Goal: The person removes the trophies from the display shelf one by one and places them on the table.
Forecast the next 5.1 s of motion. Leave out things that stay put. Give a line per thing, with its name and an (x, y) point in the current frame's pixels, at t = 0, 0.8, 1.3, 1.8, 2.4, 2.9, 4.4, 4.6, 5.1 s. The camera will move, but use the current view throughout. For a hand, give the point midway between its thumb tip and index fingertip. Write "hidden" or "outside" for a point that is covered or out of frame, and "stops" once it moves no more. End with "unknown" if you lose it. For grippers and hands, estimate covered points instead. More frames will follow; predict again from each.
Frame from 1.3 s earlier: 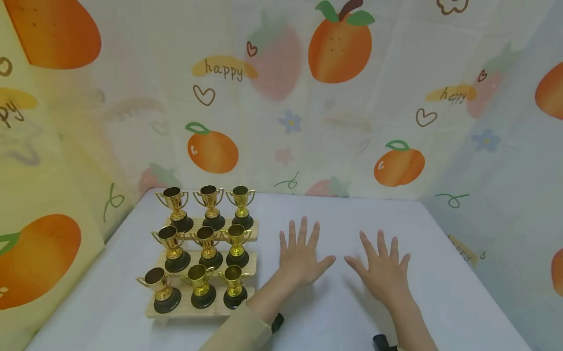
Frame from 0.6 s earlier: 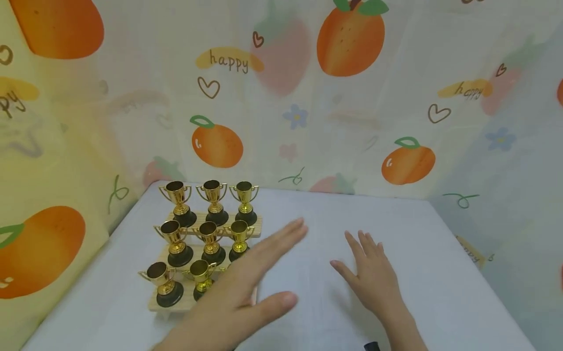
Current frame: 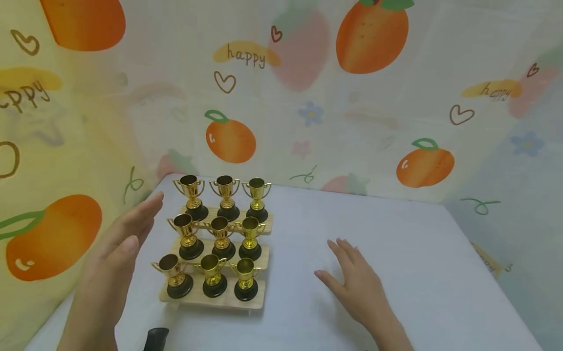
small gold trophy with black base: (245, 279) (245, 279) (245, 279) (245, 279) (246, 278) (246, 278) (286, 274) (293, 264) (297, 245)
left hand: (143, 219) (151, 248) (170, 241) stops
right hand: (317, 255) (285, 268) (273, 268) (257, 268) (240, 268) (238, 267) (282, 264) (289, 255) (292, 237)

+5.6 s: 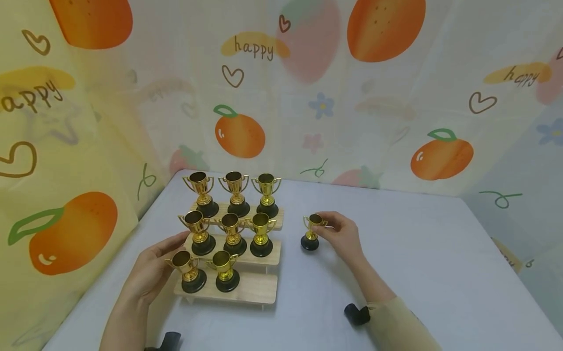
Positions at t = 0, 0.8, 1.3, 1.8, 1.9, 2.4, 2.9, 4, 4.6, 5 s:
right hand: (308, 221) (310, 220) (310, 221) (314, 219) (316, 217) (329, 203) (288, 237) (227, 258) (218, 258) (216, 259)

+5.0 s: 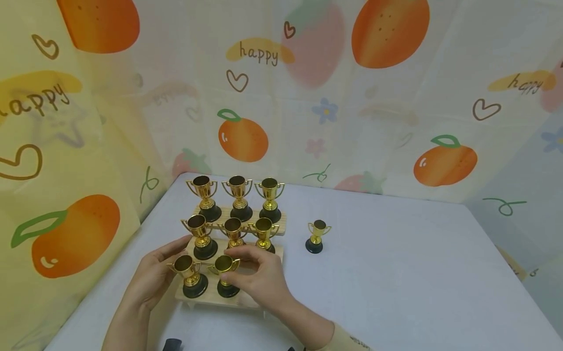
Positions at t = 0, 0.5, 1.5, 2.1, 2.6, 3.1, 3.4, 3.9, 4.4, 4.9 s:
small gold trophy with black base: (226, 276) (225, 277) (239, 284) (261, 283) (276, 284) (302, 272) (325, 257) (346, 244) (347, 239) (347, 238)
right hand: (218, 264) (218, 265) (230, 273) (253, 272) (269, 272) (298, 261) (322, 246) (343, 234) (344, 229) (345, 227)

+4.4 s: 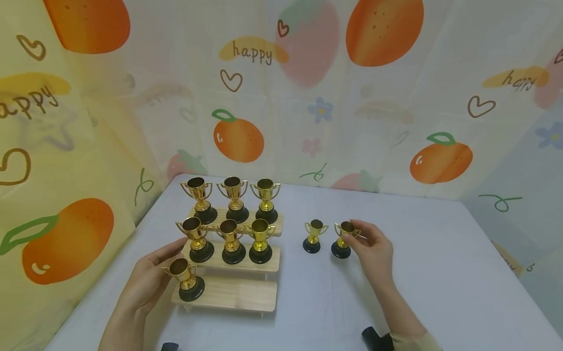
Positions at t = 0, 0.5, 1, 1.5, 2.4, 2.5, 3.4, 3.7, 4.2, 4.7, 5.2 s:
right hand: (341, 229) (342, 226) (340, 227) (339, 228) (339, 227) (341, 224) (321, 228) (299, 243) (251, 270) (215, 287) (205, 282)

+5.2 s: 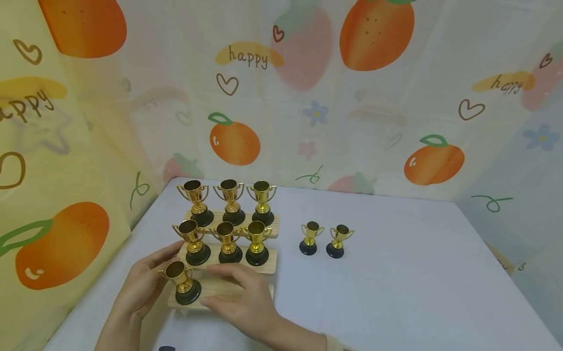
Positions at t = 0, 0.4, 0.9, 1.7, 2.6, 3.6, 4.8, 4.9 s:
right hand: (202, 284) (195, 280) (193, 278) (187, 276) (181, 277) (175, 273) (179, 276) (181, 278)

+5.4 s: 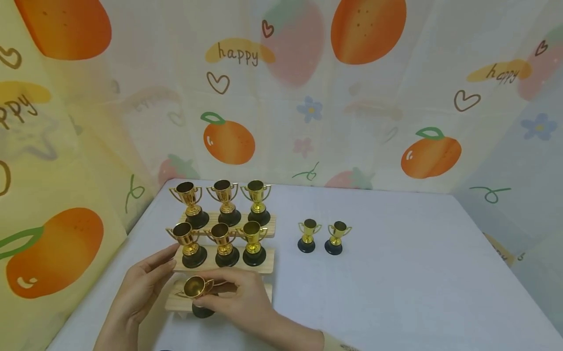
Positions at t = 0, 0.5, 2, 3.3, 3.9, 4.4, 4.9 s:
small gold trophy with black base: (199, 296) (219, 294) (347, 247) (363, 239) stops
right hand: (191, 286) (213, 285) (347, 238) (361, 229) stops

